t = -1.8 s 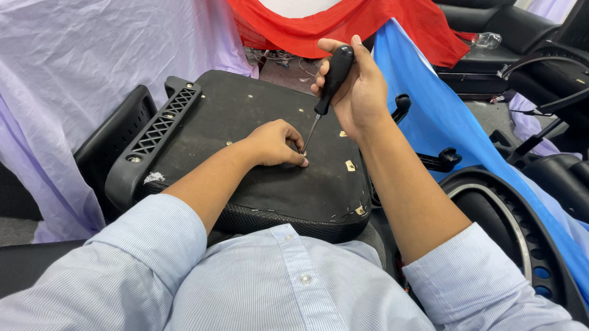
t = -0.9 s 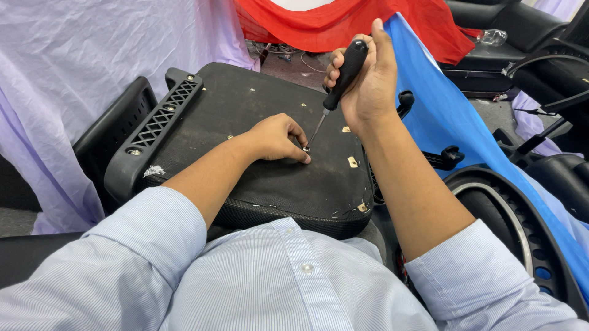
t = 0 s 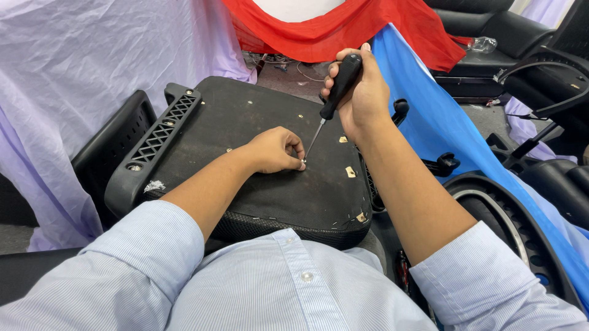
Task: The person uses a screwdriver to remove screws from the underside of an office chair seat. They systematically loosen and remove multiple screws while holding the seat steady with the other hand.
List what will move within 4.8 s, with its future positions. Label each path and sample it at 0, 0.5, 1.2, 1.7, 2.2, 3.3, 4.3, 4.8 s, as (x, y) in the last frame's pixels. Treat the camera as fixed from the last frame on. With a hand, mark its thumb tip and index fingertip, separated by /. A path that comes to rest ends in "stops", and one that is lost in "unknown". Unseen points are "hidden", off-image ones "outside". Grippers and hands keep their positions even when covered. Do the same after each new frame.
left hand: (300, 169)/(296, 162) (304, 171)/(295, 165) (307, 169)/(300, 166) (297, 138)/(296, 140) (277, 140)/(275, 141) stops
right hand: (367, 45)/(343, 58) (358, 46)/(334, 60) (357, 46)/(338, 68) (358, 41)/(340, 58) (375, 41)/(357, 59) (351, 35)/(328, 51) (372, 41)/(347, 58) (367, 38)/(337, 52)

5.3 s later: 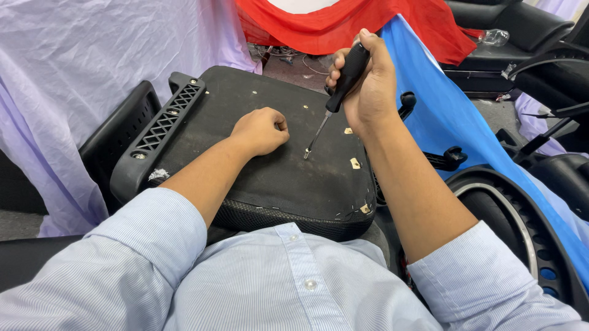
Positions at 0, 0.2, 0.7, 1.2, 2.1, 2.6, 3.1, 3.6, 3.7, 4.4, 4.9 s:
right hand: (366, 31)/(358, 47) (364, 27)/(347, 41) (362, 26)/(355, 40) (382, 33)/(357, 40) (396, 29)/(365, 43) (386, 30)/(348, 35) (378, 28)/(350, 40) (379, 27)/(358, 51) (378, 29)/(359, 46) (378, 32)/(357, 47) (374, 28)/(361, 48)

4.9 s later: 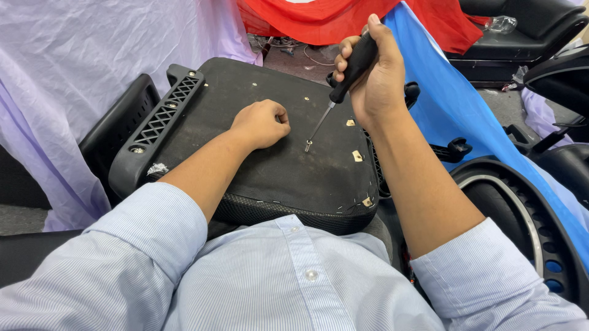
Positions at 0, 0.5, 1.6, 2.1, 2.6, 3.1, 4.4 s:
right hand: (378, 16)/(364, 37) (387, 13)/(360, 28) (380, 10)/(357, 28) (386, 12)/(358, 33) (382, 8)/(356, 32) (386, 13)/(360, 35) (393, 12)/(370, 33)

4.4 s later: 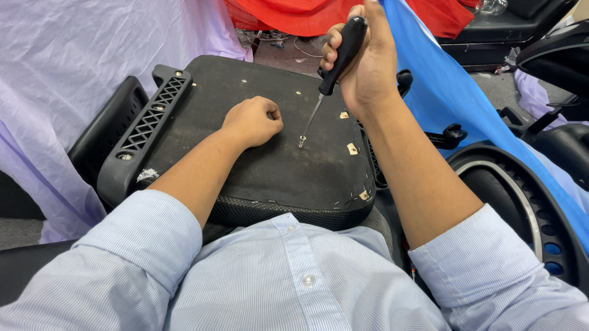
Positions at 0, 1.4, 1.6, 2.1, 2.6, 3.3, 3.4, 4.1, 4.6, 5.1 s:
black-handled screwdriver: (333, 74) (330, 71) (326, 71) (331, 97) (350, 63) (336, 68) (336, 68) (336, 71) (340, 79) (327, 71)
left hand: (276, 125)/(276, 126) (278, 124)/(277, 125) (277, 125)/(276, 127) (278, 123)/(277, 122) (282, 132)/(277, 129) (300, 148)/(300, 139) (301, 147)/(300, 139) (305, 141)/(299, 140) (293, 123)/(294, 133) (294, 120)/(295, 128)
right hand: outside/(354, 23) outside/(338, 15) outside/(336, 15) (340, 21)/(319, 50) outside/(368, 5) (363, 1)/(352, 11) (365, 1)/(353, 12) (365, 6)/(350, 14) (370, 11)/(359, 29) (356, 3)/(339, 19)

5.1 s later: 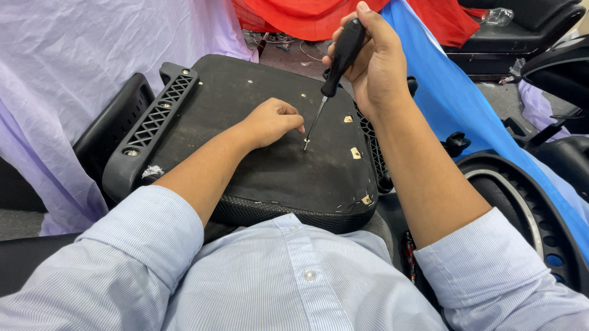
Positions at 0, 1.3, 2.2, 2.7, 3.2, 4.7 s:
black-handled screwdriver: (335, 76) (341, 77) (352, 83) (355, 83) (353, 80) (358, 83)
left hand: (300, 123)/(301, 131) (296, 124)/(296, 130) (300, 139)/(303, 138) (315, 148)/(313, 145) stops
right hand: (366, 10)/(349, 26) (375, 6)/(358, 25) (391, 22)/(376, 36) (394, 18)/(378, 36) (391, 15)/(376, 28) (395, 25)/(379, 40)

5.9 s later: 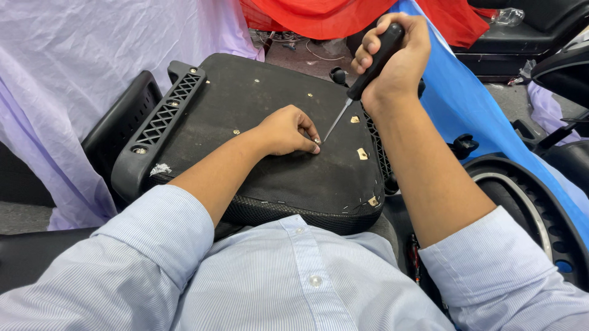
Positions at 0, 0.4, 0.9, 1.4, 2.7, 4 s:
black-handled screwdriver: (363, 81) (361, 78) (362, 79) (364, 80) (324, 86) (332, 81)
silver screw: (318, 143) (315, 142) (313, 140) (301, 122) hidden hidden
left hand: (315, 153)/(313, 145) (317, 152)/(308, 146) (321, 149)/(304, 143) (309, 113)/(290, 121) (220, 62)/(205, 64) (186, 102)/(149, 120)
right hand: (402, 18)/(385, 31) (410, 14)/(389, 27) (411, 17)/(392, 30) (407, 21)/(394, 24) (344, 10)/(329, 24) (368, 13)/(352, 28)

